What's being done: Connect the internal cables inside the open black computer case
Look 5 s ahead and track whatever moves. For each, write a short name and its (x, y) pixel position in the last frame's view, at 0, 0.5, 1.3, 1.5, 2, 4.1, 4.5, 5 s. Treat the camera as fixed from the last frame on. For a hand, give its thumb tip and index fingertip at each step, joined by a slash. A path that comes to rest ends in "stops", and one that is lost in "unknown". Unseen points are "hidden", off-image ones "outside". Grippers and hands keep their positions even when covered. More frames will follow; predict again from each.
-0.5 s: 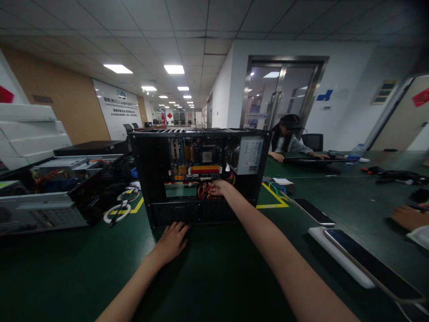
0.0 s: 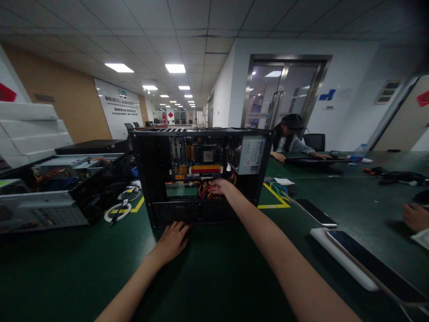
red, yellow and black power cable bundle: (206, 190) (206, 189) (206, 190) (206, 190) (206, 190) (227, 186) (227, 185) (207, 192)
right hand: (210, 184)/(210, 183) (210, 182)/(210, 180) (210, 182)/(210, 180) (211, 182)/(211, 181) (211, 183)/(211, 181) (208, 207)/(206, 206) (206, 203)/(206, 203) (203, 190)/(203, 191)

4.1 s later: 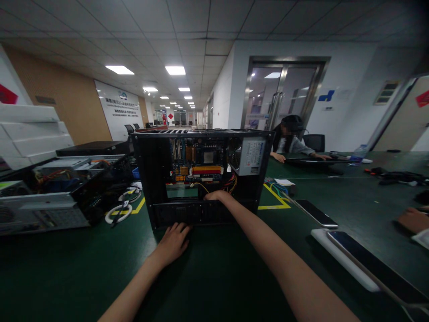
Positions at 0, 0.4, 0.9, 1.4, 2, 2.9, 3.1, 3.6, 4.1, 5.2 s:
red, yellow and black power cable bundle: (227, 187) (227, 186) (207, 193) (207, 191) (206, 192) (206, 191) (206, 191) (220, 194) hidden (227, 187)
right hand: (208, 208)/(206, 207) (207, 204)/(207, 204) (203, 191)/(203, 192) (211, 184)/(211, 181) (212, 187)/(208, 184) (211, 183)/(209, 182) (211, 184)/(209, 183) (217, 179)/(217, 180) unknown

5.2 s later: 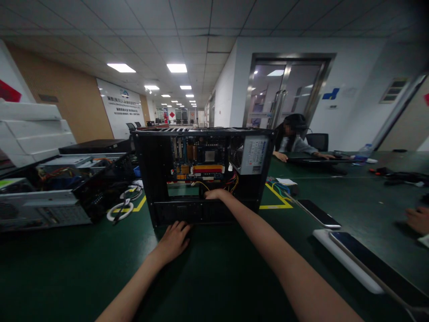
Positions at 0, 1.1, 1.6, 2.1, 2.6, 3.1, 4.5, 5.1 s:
red, yellow and black power cable bundle: (229, 186) (227, 186) (209, 191) (208, 190) (208, 190) (208, 190) (221, 191) (221, 191)
right hand: (206, 205)/(205, 205) (205, 195)/(206, 197) (212, 183)/(212, 182) (213, 184)/(213, 182) (213, 183)/(212, 181) (213, 182)/(213, 179) (214, 181)/(215, 183) (215, 186)/(215, 187)

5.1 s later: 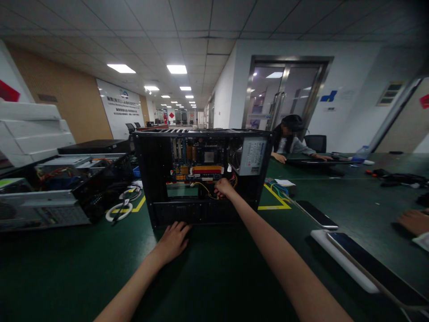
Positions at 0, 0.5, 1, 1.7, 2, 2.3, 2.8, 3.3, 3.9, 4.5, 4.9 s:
red, yellow and black power cable bundle: (220, 191) (227, 185) (228, 186) (227, 187) (228, 186) (225, 184) (207, 192) stops
right hand: (215, 187)/(214, 188) (209, 202)/(207, 202) (205, 205)/(206, 207) (206, 205)/(206, 206) (204, 203)/(205, 204) (207, 196)/(205, 194) (210, 188)/(210, 184) (211, 187)/(210, 184) stops

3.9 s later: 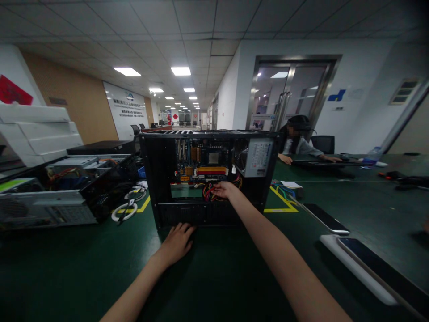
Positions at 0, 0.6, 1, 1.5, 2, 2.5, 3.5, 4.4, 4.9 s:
red, yellow and black power cable bundle: (210, 191) (209, 191) (210, 192) (210, 191) (222, 193) (224, 193) (232, 188) (232, 187) (228, 186)
right hand: (216, 187)/(216, 184) (216, 186)/(215, 183) (216, 185)/(216, 183) (215, 185)/(215, 185) (220, 185)/(220, 184) (219, 190)/(218, 190) (207, 206)/(206, 206) (209, 207)/(210, 208) (210, 196)/(211, 196)

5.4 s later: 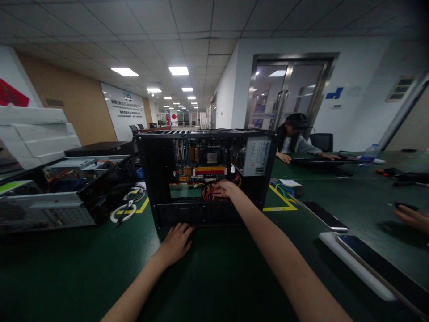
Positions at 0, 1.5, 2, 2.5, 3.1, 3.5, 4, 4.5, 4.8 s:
red, yellow and black power cable bundle: (210, 191) (209, 191) (209, 191) (209, 192) (225, 192) (229, 186) stops
right hand: (213, 186)/(213, 186) (214, 184)/(213, 183) (214, 184)/(213, 183) (212, 187)/(212, 188) (221, 186)/(221, 186) (212, 200)/(211, 199) (206, 205)/(204, 204) (206, 207)/(205, 207) (208, 206)/(208, 206)

